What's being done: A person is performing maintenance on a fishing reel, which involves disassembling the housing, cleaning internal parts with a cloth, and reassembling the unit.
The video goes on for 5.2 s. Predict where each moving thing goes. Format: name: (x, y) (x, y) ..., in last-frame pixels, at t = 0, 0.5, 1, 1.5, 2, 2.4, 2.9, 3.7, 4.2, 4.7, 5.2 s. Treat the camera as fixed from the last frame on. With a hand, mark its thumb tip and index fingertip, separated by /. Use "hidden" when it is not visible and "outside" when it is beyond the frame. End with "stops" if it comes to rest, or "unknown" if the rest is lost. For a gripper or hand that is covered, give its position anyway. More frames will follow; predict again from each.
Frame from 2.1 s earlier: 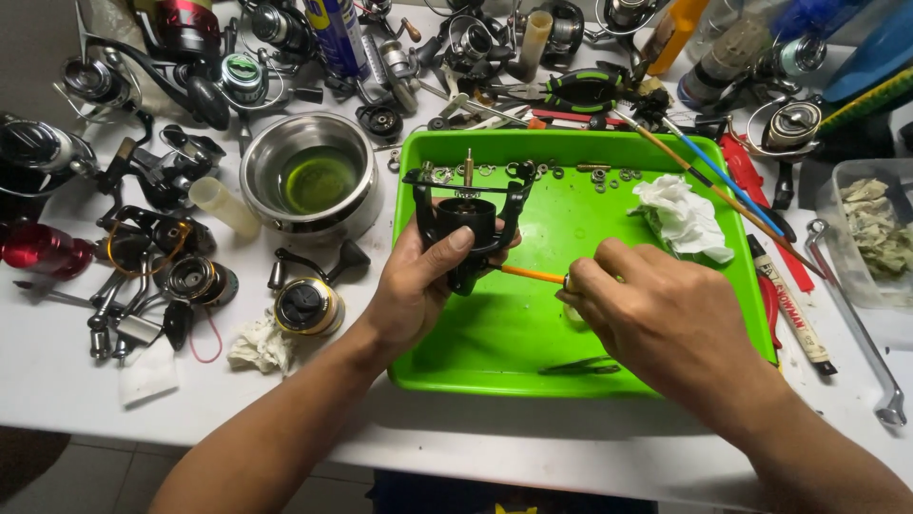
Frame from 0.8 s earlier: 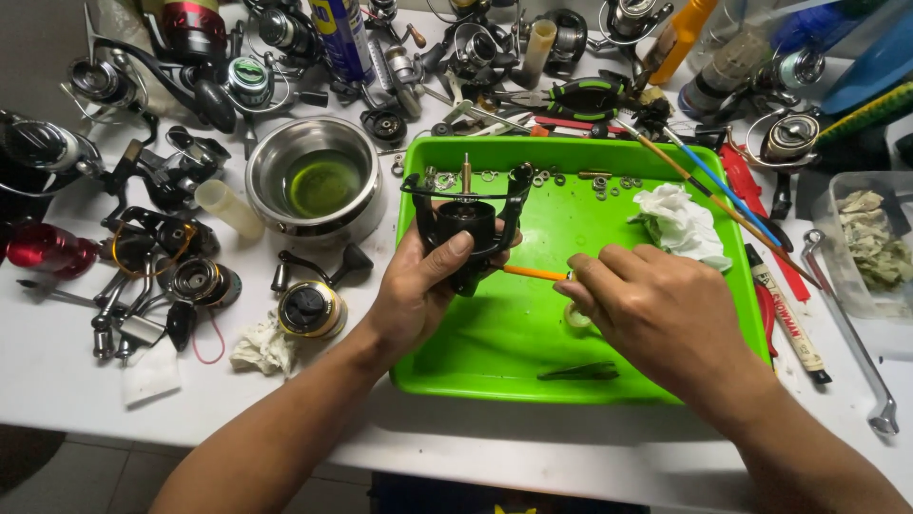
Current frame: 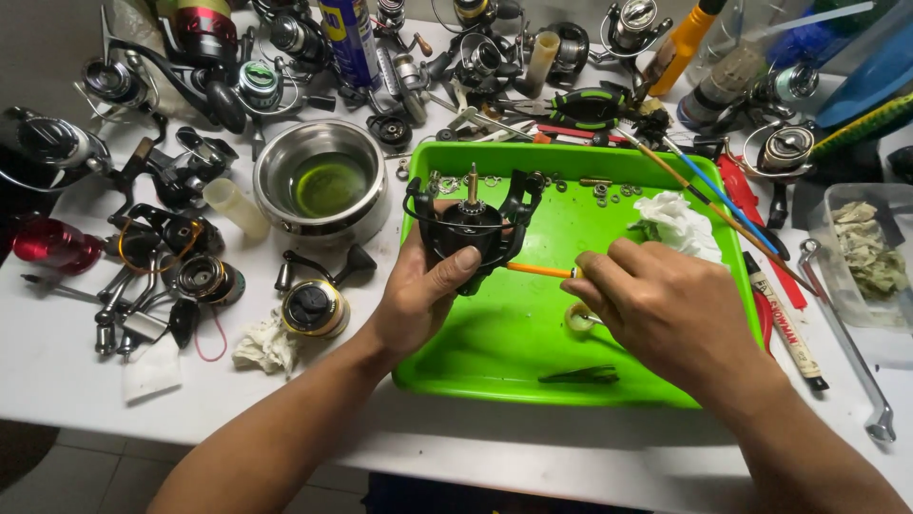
black spinning reel body: (471, 234) (470, 237) (475, 254) (482, 269) (484, 269) (478, 263) (476, 246) (481, 248) (486, 253) (450, 224) (493, 271)
yellow-orange screwdriver: (572, 274) (573, 279) (579, 279) (572, 275) (569, 276) (572, 274) (562, 285) (535, 285) (543, 295) (611, 234) (599, 257)
left hand: (472, 255)/(471, 214) (471, 266)/(462, 209) (478, 292)/(477, 227) (483, 314)/(486, 240) (486, 318)/(489, 243) (482, 309)/(488, 237) (472, 278)/(477, 221) (469, 270)/(483, 223) (474, 279)/(489, 226) (443, 240)/(448, 185) (472, 269)/(497, 226)
right hand: (569, 287)/(594, 281) (564, 301)/(579, 266) (580, 295)/(596, 275) (570, 291)/(587, 274) (574, 285)/(587, 279) (568, 290)/(583, 269) (557, 302)/(576, 288) (559, 319)/(533, 283) (553, 321)/(535, 297) (616, 249)/(608, 226) (608, 273)/(615, 258)

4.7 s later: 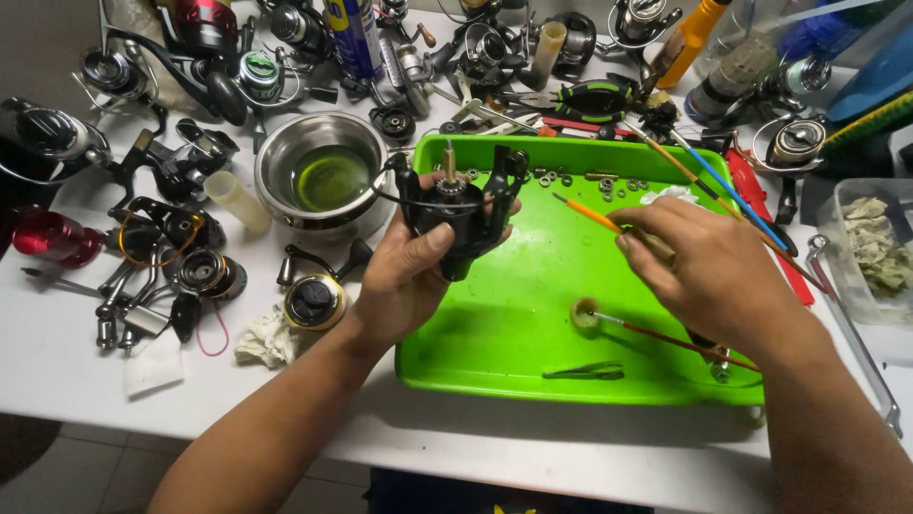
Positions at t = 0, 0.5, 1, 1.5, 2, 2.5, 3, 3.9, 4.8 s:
black spinning reel body: (455, 218) (497, 268) (466, 256) (557, 231) (538, 232) (571, 246) (512, 212) (509, 247) (505, 247)
yellow-orange screwdriver: (621, 230) (606, 253) (622, 256) (655, 262) stops
left hand: (448, 235)/(454, 179) (478, 265)/(503, 221) (437, 221)/(493, 200) (503, 181)/(602, 220) (486, 205)/(590, 231) (525, 234)/(570, 215) (492, 205)/(491, 158) (530, 243)/(521, 215) (481, 222)/(446, 212)
right hand: (623, 245)/(615, 221) (614, 269)/(621, 254) (582, 265)/(567, 224) (638, 193)/(602, 187) (590, 230)/(566, 231) (644, 190)/(609, 176) (691, 181)/(718, 135) (560, 264)/(556, 230) (562, 242)/(560, 245)

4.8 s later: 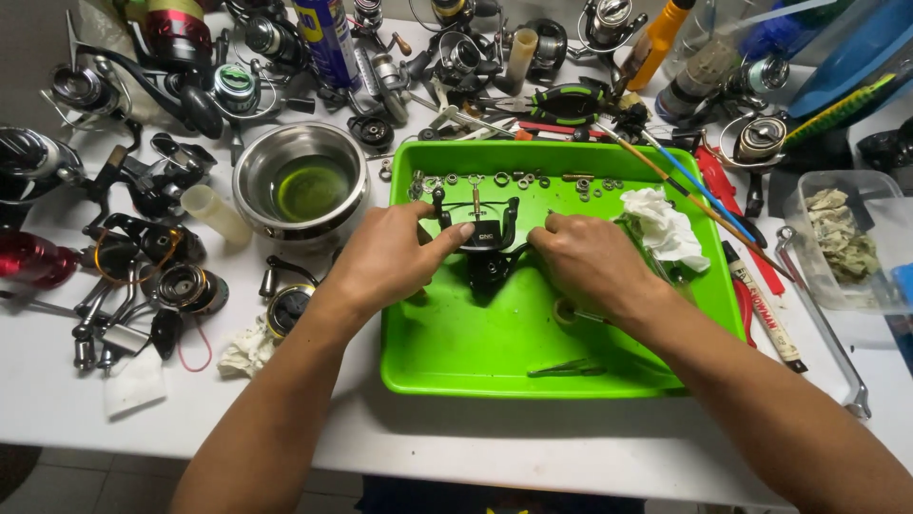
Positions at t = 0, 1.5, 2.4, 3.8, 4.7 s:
black spinning reel body: (484, 248) (492, 225) stops
clean white tissue: (663, 227) (531, 214) (625, 188) (602, 227) (602, 227)
stained crumpled tissue: hidden (500, 236) (495, 241) (519, 275) (527, 262)
left hand: (460, 225)/(426, 216) (501, 235)/(502, 190) (492, 236)/(502, 215) (491, 273)/(521, 260) (507, 248)/(531, 246)
right hand: (541, 242)/(539, 245) (548, 214)/(547, 202) (641, 177)/(657, 168) (619, 232)/(621, 183) (696, 236)/(688, 239)

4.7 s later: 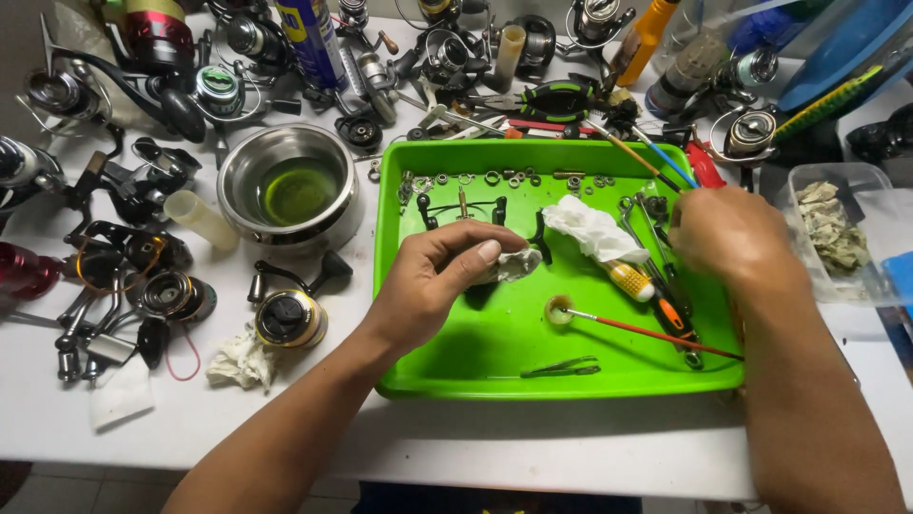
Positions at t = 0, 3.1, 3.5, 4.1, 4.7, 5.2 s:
stained crumpled tissue: (515, 264) (501, 300) (494, 286) (476, 270) (522, 258) (532, 301)
small black reel cover piece: hidden (512, 254) (491, 234) (481, 224) (531, 277) hidden
left hand: (494, 250)/(520, 247) (501, 256)/(535, 261) (476, 244)/(517, 245) (463, 236)/(500, 229) (505, 280)/(539, 271) (520, 293)/(541, 301)

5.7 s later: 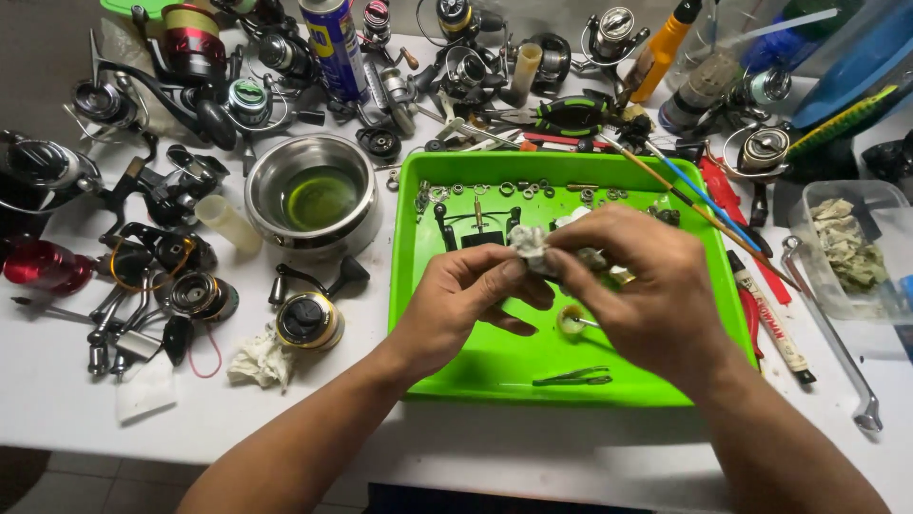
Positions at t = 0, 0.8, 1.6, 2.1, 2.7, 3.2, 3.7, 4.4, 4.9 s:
stained crumpled tissue: (534, 248) (504, 270) (547, 226) (556, 259) (553, 234) (560, 245) (569, 248) (555, 248) (533, 260)
left hand: (519, 272)/(543, 273) (500, 268)/(517, 246) (501, 262)/(504, 261) (509, 270)/(516, 256) (519, 271)/(514, 246) (515, 267)/(515, 243) (512, 267)/(511, 241) (522, 274)/(524, 254) (517, 271)/(515, 261)
right hand: (552, 256)/(555, 240) (534, 290)/(532, 273) (567, 246)/(558, 240) (557, 262)/(543, 252) (544, 276)/(535, 258) (547, 267)/(534, 238) (532, 274)/(519, 232) (573, 256)/(540, 207) (550, 264)/(535, 252)

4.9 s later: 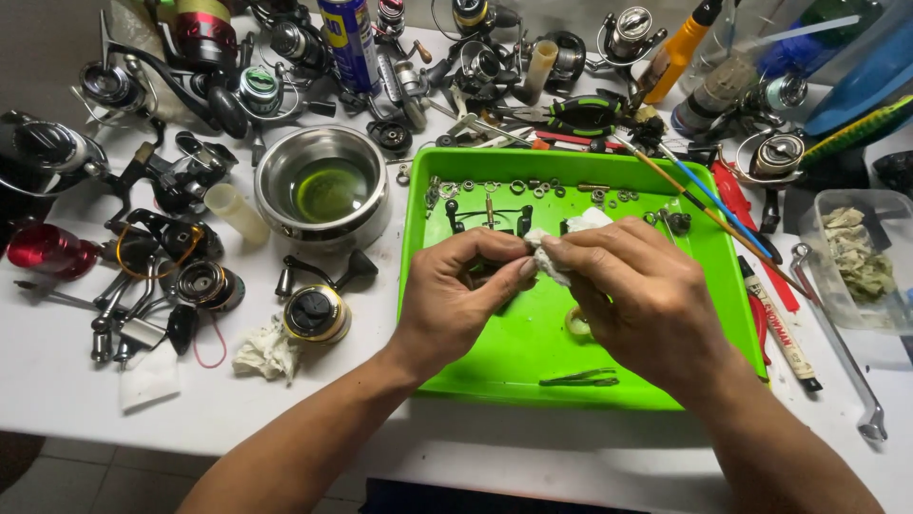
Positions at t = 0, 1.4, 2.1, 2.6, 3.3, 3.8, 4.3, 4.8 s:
stained crumpled tissue: (548, 257) (561, 289) (576, 266) (607, 247) (576, 276) (694, 227) (689, 269) (689, 269)
small black reel cover piece: hidden (535, 249) (548, 256) (557, 262) (553, 285) (560, 273) (564, 283) (545, 261)
left hand: (530, 268)/(528, 257) (529, 265)/(525, 243) (544, 290)/(547, 280) (538, 279)/(549, 268) (545, 288)/(557, 281) (552, 298)/(549, 286) (547, 299)/(551, 276) (530, 270)/(526, 257)
right hand: (565, 261)/(551, 249) (542, 286)/(548, 276) (556, 278)/(572, 260) (630, 223)/(599, 234) (556, 239)/(563, 282) (716, 212)/(729, 224) (661, 260)/(673, 222) (553, 289)/(545, 259)

